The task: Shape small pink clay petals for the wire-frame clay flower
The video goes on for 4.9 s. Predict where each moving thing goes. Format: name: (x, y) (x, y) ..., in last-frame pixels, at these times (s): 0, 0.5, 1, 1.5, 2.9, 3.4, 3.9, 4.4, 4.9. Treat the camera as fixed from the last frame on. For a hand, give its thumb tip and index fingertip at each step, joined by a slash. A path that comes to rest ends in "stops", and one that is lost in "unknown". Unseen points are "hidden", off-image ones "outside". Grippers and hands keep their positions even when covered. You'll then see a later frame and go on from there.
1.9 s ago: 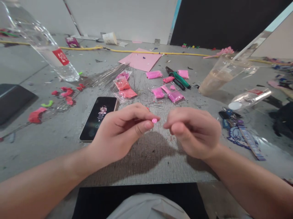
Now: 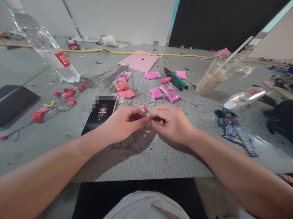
small pink clay bud: (147, 131) (147, 131) (147, 131) (147, 131) (147, 131) (147, 131) (149, 130) (149, 115) (150, 121)
left hand: (152, 119)/(146, 126) (144, 122)/(143, 122) (143, 122)/(143, 121) (150, 121)/(146, 128) (149, 124)/(147, 128) (145, 132)/(147, 132) (146, 129)/(150, 132) (149, 119)/(147, 117) (151, 125)/(151, 125)
right hand: (151, 119)/(150, 124) (154, 113)/(153, 117) (151, 115)/(151, 118) (149, 124)/(146, 124) (147, 129)/(150, 120) (152, 117)/(156, 114) (158, 107)/(161, 111) (167, 113)/(165, 121) (158, 134)/(158, 141)

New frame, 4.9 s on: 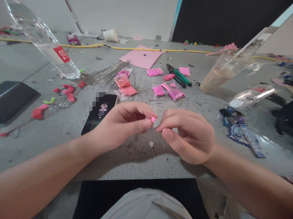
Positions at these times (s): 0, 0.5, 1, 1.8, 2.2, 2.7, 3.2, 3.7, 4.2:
small pink clay bud: (153, 120) (155, 124) (155, 124) (157, 124) (156, 131) (154, 131) (154, 135) (145, 121) (151, 112)
left hand: (154, 124)/(154, 124) (155, 128)/(157, 124) (154, 128)/(157, 125) (153, 129)/(161, 125) (156, 137)/(163, 137) (156, 135)/(162, 136) (154, 139)/(161, 139) (149, 128)/(151, 127) (153, 116)/(151, 114)
right hand: (162, 134)/(162, 141) (160, 133)/(158, 139) (159, 131)/(160, 139) (160, 128)/(163, 138) (155, 138)/(165, 144) (155, 137)/(165, 142) (154, 141)/(163, 143) (177, 119)/(174, 130) (156, 109)/(157, 112)

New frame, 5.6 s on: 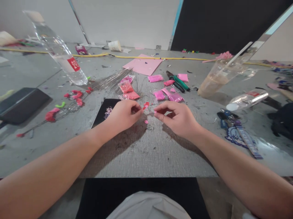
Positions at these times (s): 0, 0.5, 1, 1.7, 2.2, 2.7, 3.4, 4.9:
small pink clay bud: (146, 122) (151, 120) hidden hidden (153, 112) (154, 115) (155, 118) hidden
wire frame with red clay flower: (145, 117) (148, 118) (154, 126) (154, 128) (150, 129) (153, 131) (156, 134) (143, 127)
left hand: (144, 112)/(140, 116) (151, 110)/(146, 113) (158, 120)/(155, 122) (158, 120)/(155, 120) (156, 115)/(154, 121) (156, 118)/(152, 125) (155, 116)/(155, 127) (148, 120)/(143, 126)
right hand: (154, 114)/(153, 113) (157, 117)/(155, 117) (158, 117)/(155, 117) (157, 115)/(158, 116) (157, 115)/(160, 116) (153, 117)/(156, 118) (155, 120)/(155, 121) (152, 121)/(153, 122)

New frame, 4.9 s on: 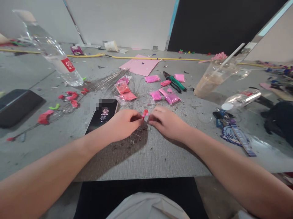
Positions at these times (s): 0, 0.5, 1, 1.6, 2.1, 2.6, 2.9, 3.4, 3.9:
bag of magenta clay: (172, 99) (172, 99) (170, 99) (170, 99) (176, 104) (178, 103) (179, 102) stops
clear bag with pink clay pieces: (165, 92) (165, 92) (165, 92) (165, 92) (165, 92) (165, 92) (165, 92) (147, 102) (134, 99)
left hand: (145, 121)/(139, 127) (146, 120)/(140, 127) (133, 108)/(133, 112) (136, 112)/(134, 110) (135, 101)/(135, 104) (164, 89)/(162, 86) (172, 88)/(170, 84) (152, 97)/(148, 100) (133, 94)/(130, 85)
right hand: (149, 121)/(150, 123) (160, 107)/(158, 106) (170, 93)/(169, 93) (173, 95)/(171, 94) (179, 91)/(177, 88) (180, 86)/(177, 90) (182, 86)/(180, 86) (165, 86)/(162, 96) (141, 101)/(145, 108)

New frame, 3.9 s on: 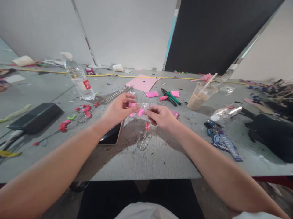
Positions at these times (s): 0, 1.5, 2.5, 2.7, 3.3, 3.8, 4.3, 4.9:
clear bag with pink clay pieces: (138, 111) (144, 127) (141, 124) (141, 123) (141, 119) stops
left hand: (138, 107)/(135, 101) (141, 125)/(134, 129) (145, 129)/(146, 115) (146, 128)/(146, 113) (145, 123)/(142, 122) (145, 123)/(142, 122) (144, 122)/(142, 122) (146, 123)/(140, 125)
right hand: (144, 112)/(147, 118) (144, 124)/(148, 128) (153, 120)/(151, 114) (151, 114)/(155, 110) (148, 117)/(148, 116) (149, 117)/(148, 116) (150, 115)/(150, 115) (151, 115)/(152, 114)

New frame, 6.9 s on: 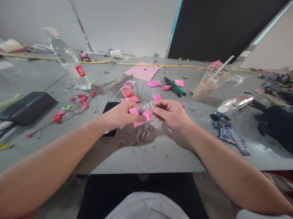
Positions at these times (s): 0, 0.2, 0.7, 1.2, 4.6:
clear bag with pink clay pieces: (143, 113) (143, 112) (142, 108) (141, 106) (136, 108)
plastic cup of milk tea with straw: (207, 85) (207, 85) (207, 85) (207, 85) (136, 173)
left hand: (146, 119)/(140, 120) (146, 118)/(140, 118) (145, 114)/(142, 113) (145, 111)/(140, 112) (127, 101)/(128, 101)
right hand: (150, 109)/(154, 113) (151, 110)/(155, 115) (151, 111)/(156, 117) (150, 114)/(155, 118) (135, 184)/(124, 141)

